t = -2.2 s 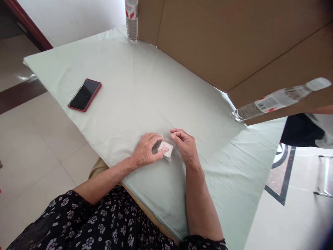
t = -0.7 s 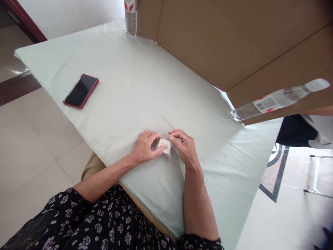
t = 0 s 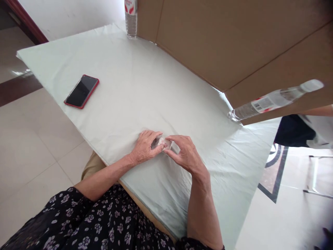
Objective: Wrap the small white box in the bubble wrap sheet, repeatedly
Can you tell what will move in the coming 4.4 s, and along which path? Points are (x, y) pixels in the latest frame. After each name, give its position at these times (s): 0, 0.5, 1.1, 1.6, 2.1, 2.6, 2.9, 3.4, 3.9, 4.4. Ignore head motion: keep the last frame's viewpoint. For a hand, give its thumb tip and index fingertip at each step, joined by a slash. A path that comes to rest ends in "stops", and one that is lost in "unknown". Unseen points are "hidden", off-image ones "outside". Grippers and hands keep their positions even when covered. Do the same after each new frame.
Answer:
small white box with red logo: (165, 144) (163, 144) (164, 145) (165, 146) (159, 154) (162, 153) (160, 151) (167, 144) stops
bubble wrap sheet: (165, 144) (164, 144) (163, 145) (166, 143) (169, 141) (172, 140) (172, 141) (172, 136) (170, 138) (167, 145)
left hand: (164, 145)/(163, 135) (163, 143)/(163, 134) (154, 139)/(153, 125) (165, 153)/(163, 130) (163, 145)/(167, 136) (162, 143)/(162, 133) (157, 138)/(156, 137) (147, 127)/(148, 124) (149, 143)/(156, 129) (155, 158)/(159, 147)
right hand: (165, 149)/(165, 140) (165, 148)/(162, 142) (176, 144)/(176, 137) (175, 132)/(171, 135) (192, 113)/(187, 114) (181, 140)/(176, 142) (184, 140)/(177, 141) (197, 142)/(197, 139) (179, 154)/(177, 148) (166, 152)/(169, 139)

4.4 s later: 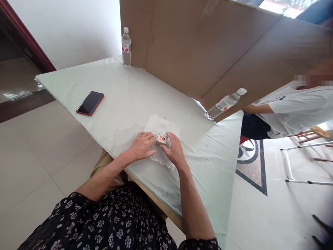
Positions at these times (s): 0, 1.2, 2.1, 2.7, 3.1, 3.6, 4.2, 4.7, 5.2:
small white box with red logo: (162, 140) (194, 160) stops
bubble wrap sheet: (162, 139) (159, 146) (164, 145) (164, 147) (163, 147) stops
left hand: (154, 151)/(156, 141) (160, 123)/(162, 117) (168, 120)/(166, 123) (169, 123)/(168, 126) stops
right hand: (162, 145)/(164, 135) (178, 127)/(175, 124) (173, 119)/(171, 120) (172, 119)/(173, 123) (171, 123)/(168, 122) (170, 123)/(168, 123) (172, 120)/(172, 124) (172, 122)/(173, 121) (171, 122)/(171, 124)

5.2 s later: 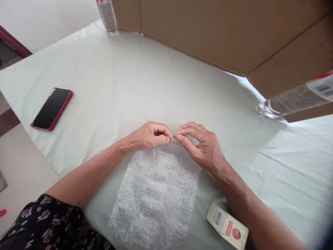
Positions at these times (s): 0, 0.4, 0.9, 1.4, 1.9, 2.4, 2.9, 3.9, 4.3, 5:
small white box with red logo: (227, 226) (227, 226) (227, 226) (227, 226) (227, 226) (227, 226) (227, 226) (224, 219) (184, 227) (156, 187)
bubble wrap sheet: (155, 195) (155, 195) (155, 195) (156, 195) (156, 195) (155, 195) (162, 187) (155, 191) stops
left hand: (168, 140)/(170, 144) (171, 140)/(171, 143) (166, 142)/(168, 145) (168, 140)/(169, 144) (169, 140)/(168, 143) (168, 139)/(169, 143) (166, 128)/(172, 126) (142, 199)/(149, 182) (138, 200)/(144, 181) (130, 216)/(138, 194)
right hand: (177, 135)/(177, 139) (176, 137)/(176, 139) (180, 131)/(180, 140) (182, 127)/(182, 138) (182, 129)/(179, 134) (181, 129)/(183, 138) (186, 124)/(183, 130) (215, 224)/(229, 195) (176, 226)/(183, 200) (160, 194)/(158, 172)

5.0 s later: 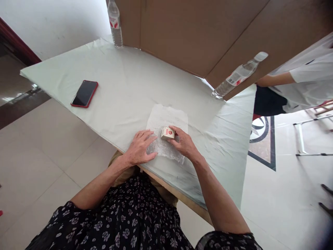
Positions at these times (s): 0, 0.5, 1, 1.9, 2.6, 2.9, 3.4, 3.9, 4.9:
small white box with red logo: (168, 133) (168, 134) (170, 133) (169, 136) (164, 136) (161, 136) (157, 137) (158, 137) (168, 138)
bubble wrap sheet: (168, 133) (168, 133) (170, 124) (170, 126) (169, 125) (167, 125) (165, 124) (168, 124) (176, 130)
left hand: (154, 151)/(158, 138) (156, 143)/(158, 144) (162, 138)/(163, 134) (168, 133)/(165, 136) (167, 133)/(165, 134) (157, 134)/(156, 128) (149, 133)/(142, 128) (153, 132)/(150, 134) (167, 138)/(168, 137)
right hand: (169, 139)/(167, 126) (172, 141)/(176, 126) (178, 134)/(178, 138) (176, 136)/(176, 139) (171, 143)/(165, 137) (167, 142)/(162, 137) (165, 139)/(162, 137) (165, 138)/(164, 138) (188, 144)/(192, 138)

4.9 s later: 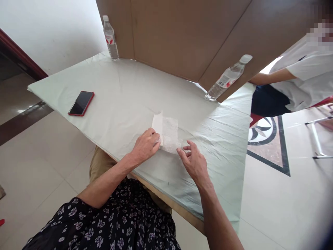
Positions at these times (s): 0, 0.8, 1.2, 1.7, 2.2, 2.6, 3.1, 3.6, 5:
bubble wrap sheet: (166, 133) (165, 132) (161, 130) (160, 131) (160, 131) (160, 130) (161, 132) (159, 131) (158, 141)
left hand: (157, 142)/(158, 141) (159, 143)/(160, 143) (159, 142)/(160, 141) (160, 141)/(159, 132) (158, 143)/(161, 131) (158, 143)/(162, 136) (158, 143)/(162, 139) (158, 143)/(163, 138) (156, 140)/(155, 138)
right hand: (178, 148)/(184, 141) (168, 140)/(176, 129) (161, 138)/(170, 126) (165, 145)/(164, 129) (169, 135)/(170, 125) (166, 132)/(164, 123) (161, 121)/(166, 117) (159, 119)/(162, 120) (160, 141)/(158, 138)

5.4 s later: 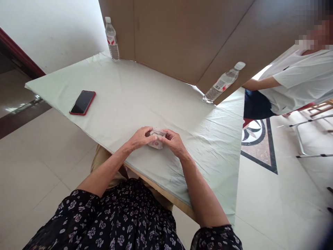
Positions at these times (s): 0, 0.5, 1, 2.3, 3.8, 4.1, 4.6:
small white box with red logo: (157, 142) (157, 139) (158, 138) (157, 137) (159, 129) stops
bubble wrap sheet: (157, 138) (157, 136) (158, 136) (157, 137) (159, 129) stops
left hand: (157, 137)/(157, 134) (156, 136)/(156, 125) (157, 137)/(156, 125) (156, 133)/(158, 131) (153, 133)/(154, 125) (153, 134)/(155, 127) (150, 133)/(150, 125)
right hand: (158, 137)/(157, 132) (159, 136)/(160, 127) (162, 126)/(160, 124) (156, 143)/(159, 127) (159, 135)/(166, 122) (158, 136)/(164, 121) (161, 138)/(167, 123)

